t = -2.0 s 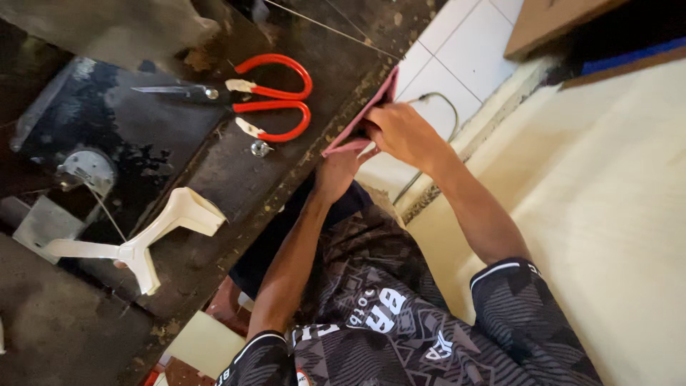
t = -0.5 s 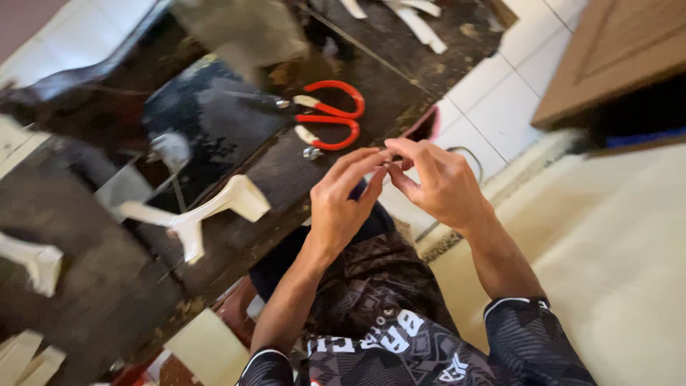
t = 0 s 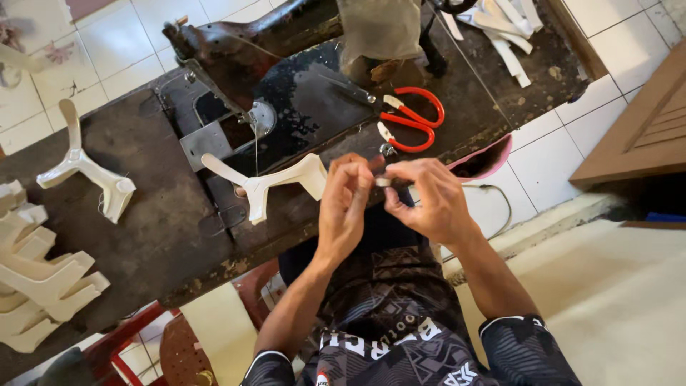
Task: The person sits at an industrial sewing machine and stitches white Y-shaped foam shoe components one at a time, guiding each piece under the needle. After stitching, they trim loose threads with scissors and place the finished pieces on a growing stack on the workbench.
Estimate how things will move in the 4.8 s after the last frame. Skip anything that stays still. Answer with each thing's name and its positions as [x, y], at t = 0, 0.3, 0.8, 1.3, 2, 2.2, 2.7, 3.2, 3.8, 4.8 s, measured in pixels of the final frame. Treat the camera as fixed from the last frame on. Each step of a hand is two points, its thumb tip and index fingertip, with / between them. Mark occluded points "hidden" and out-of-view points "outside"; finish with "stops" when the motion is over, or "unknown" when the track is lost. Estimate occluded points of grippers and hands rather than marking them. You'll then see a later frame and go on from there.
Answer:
small bobbin of white thread: [383, 182] [413, 171] [431, 152] [346, 171] hidden hidden hidden hidden hidden hidden
metal bobbin case: [386, 150] [386, 150] [383, 148] [334, 177] [229, 218] [252, 217] [304, 214] [335, 205] [322, 207] [232, 137]
left hand: [368, 178]/[370, 177] [352, 154]/[354, 146] [387, 154]/[386, 136] [342, 180]/[343, 160] [257, 212]/[239, 191] [275, 207]/[268, 192] [320, 208]/[325, 207] [346, 209]/[348, 199] [338, 213]/[335, 200] [249, 140]/[237, 124]
right hand: [388, 187]/[395, 170] [412, 178]/[423, 155] [432, 162]/[440, 150] [351, 180]/[356, 173] [272, 185]/[272, 186] [300, 156]/[292, 166] [312, 176]/[314, 175] [343, 142]/[345, 143] [350, 137]/[349, 139] [325, 150]/[328, 121]

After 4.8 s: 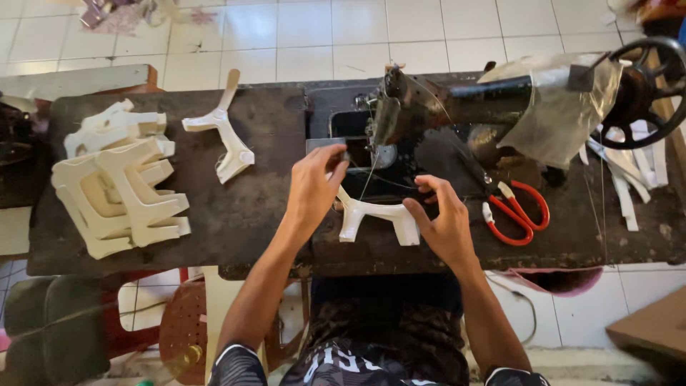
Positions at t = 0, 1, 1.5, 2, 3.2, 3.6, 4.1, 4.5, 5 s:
white Y-shaped foam shoe piece: [373, 210] [373, 210] [372, 214] [365, 216] [381, 253] [412, 249] [383, 240] [340, 213] [357, 196]
left hand: [346, 162]/[343, 144] [360, 164]/[362, 164] [358, 215]/[327, 195] [345, 213]/[331, 204] [365, 262]/[361, 243] [400, 251]/[399, 237] [369, 241]/[363, 231] [322, 214]/[318, 206] [333, 190]/[332, 180]
right hand: [407, 201]/[421, 178] [399, 204]/[412, 183] [661, 60]/[651, 60] unknown

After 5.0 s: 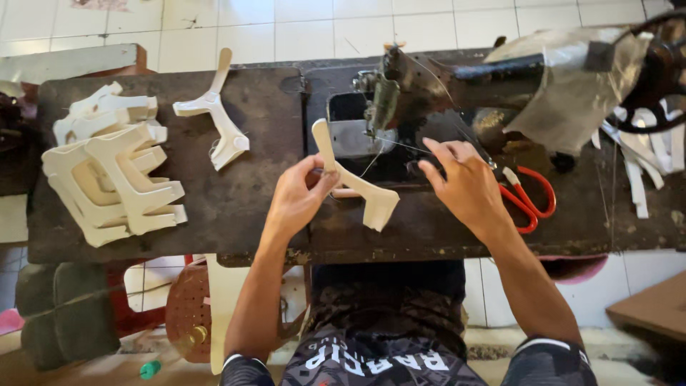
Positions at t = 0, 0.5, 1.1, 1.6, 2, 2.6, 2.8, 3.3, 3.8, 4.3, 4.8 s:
white Y-shaped foam shoe piece: [356, 183] [360, 176] [384, 171] [384, 177] [383, 177] [384, 175] [384, 175] [387, 175] [385, 177] [384, 175] [384, 169]
left hand: [333, 175]/[332, 165] [343, 171]/[331, 149] [371, 165]/[366, 147] [368, 172]/[366, 153] [370, 173]/[365, 155] [369, 172]/[366, 153] [371, 170]/[366, 152] [371, 170]/[367, 153] [368, 173]/[365, 154] [367, 170]/[362, 155] [365, 162]/[362, 151]
right hand: [422, 164]/[425, 148] [427, 171]/[419, 177] [398, 147]/[422, 150] [397, 158]/[429, 161] [396, 155]/[427, 162] [400, 151]/[422, 153] [419, 109]/[410, 97] [398, 162]/[399, 150] [393, 172]/[386, 145] [391, 166]/[383, 142] [389, 162]/[386, 141]

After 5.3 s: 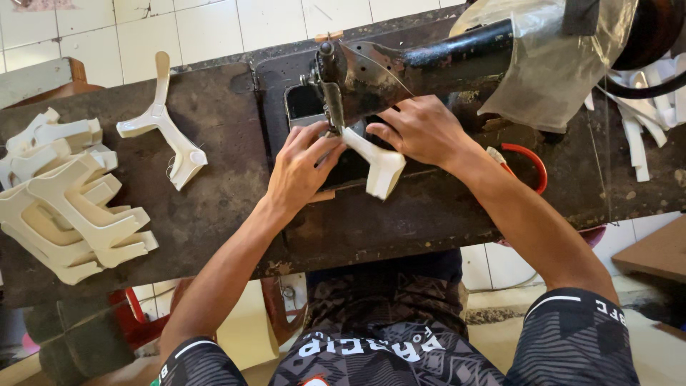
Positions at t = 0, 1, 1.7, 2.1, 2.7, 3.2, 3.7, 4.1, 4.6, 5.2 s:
white Y-shaped foam shoe piece: [362, 148] [362, 142] [367, 137] [351, 171] [301, 150] [295, 137] [307, 135] [305, 135] [305, 119] [305, 119]
black sewing machine handwheel: [651, 36] [651, 36] [678, 23] [665, 12] [663, 25] stops
small white strap tab: hidden hidden hidden hidden hidden [383, 154] [351, 140] [351, 142] [349, 131] [349, 133]
left hand: [341, 150]/[337, 138] [337, 143]/[322, 131] [336, 140]/[324, 143] [320, 173]/[311, 178] [277, 157]/[251, 147] [350, 166]/[337, 155] [352, 166]/[344, 153] [352, 166]/[346, 149] [339, 170]/[349, 133] [343, 156]/[346, 135]
right hand: [370, 130]/[387, 123] [386, 109]/[390, 107] [646, 10]/outside outside [624, 232]/[618, 201] [397, 161]/[400, 148] [363, 135]/[370, 128] [361, 135]/[373, 136] unknown

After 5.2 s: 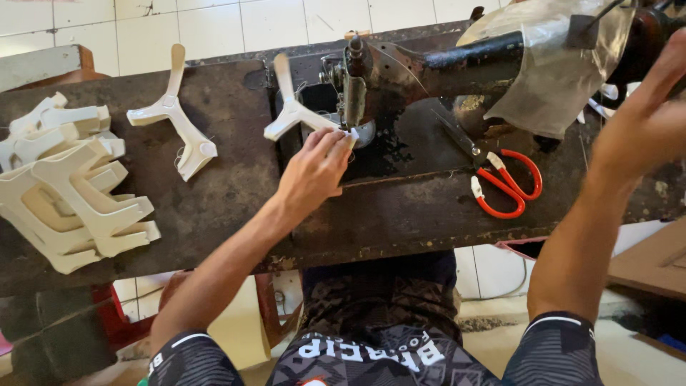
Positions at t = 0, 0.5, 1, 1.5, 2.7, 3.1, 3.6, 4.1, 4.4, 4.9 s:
white Y-shaped foam shoe piece: [312, 119] [324, 94] [317, 100] [300, 116] [321, 160] [322, 160] [344, 168] [378, 133] [363, 124] [331, 125]
black sewing machine handwheel: [645, 48] [632, 63] stops
left hand: [345, 158]/[349, 137] [333, 147]/[334, 139] [331, 152]/[334, 140] [347, 159]/[337, 139] [358, 198]/[349, 173] [330, 142]/[322, 123] [334, 151]/[323, 130] [340, 161]/[321, 152] [326, 135]/[327, 115] [327, 141]/[330, 120]
right hand: [654, 59]/[650, 56] [369, 67]/[358, 41] [377, 107]/[373, 62] [381, 115]/[377, 102] [377, 108]/[374, 81] [378, 111]/[377, 100] [376, 108]/[376, 101] [390, 106]/[391, 110] [382, 116]/[388, 123] [381, 111]/[381, 115]

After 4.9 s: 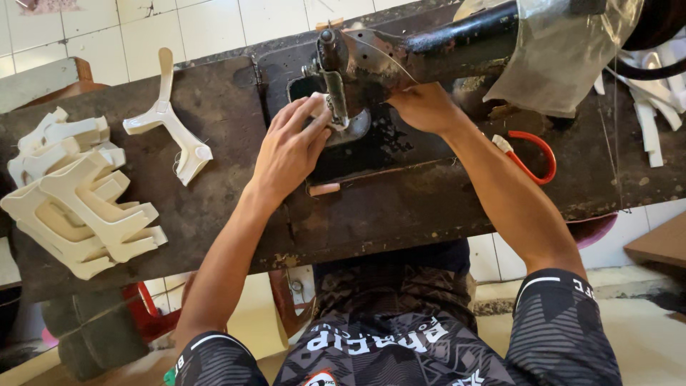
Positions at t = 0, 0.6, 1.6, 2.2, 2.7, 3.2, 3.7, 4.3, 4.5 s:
white Y-shaped foam shoe piece: [330, 116] [297, 126] [333, 156] [373, 139] [365, 112] [359, 114] [324, 115] [293, 127] [286, 133]
left hand: [327, 133]/[329, 111] [329, 141]/[329, 132] [324, 123]/[312, 106] [329, 142]/[313, 129] [325, 126]/[319, 112] [329, 132]/[330, 114] [326, 140]/[326, 115] [340, 151]/[329, 133] [347, 155]/[331, 132]
right hand: [383, 96]/[384, 100] [387, 95]/[388, 99] [376, 93]/[378, 99] [383, 97]/[384, 100] [375, 93]/[379, 90] [378, 90]/[378, 90] [384, 95]/[401, 115] [378, 90]/[376, 90] [377, 88]/[379, 93]

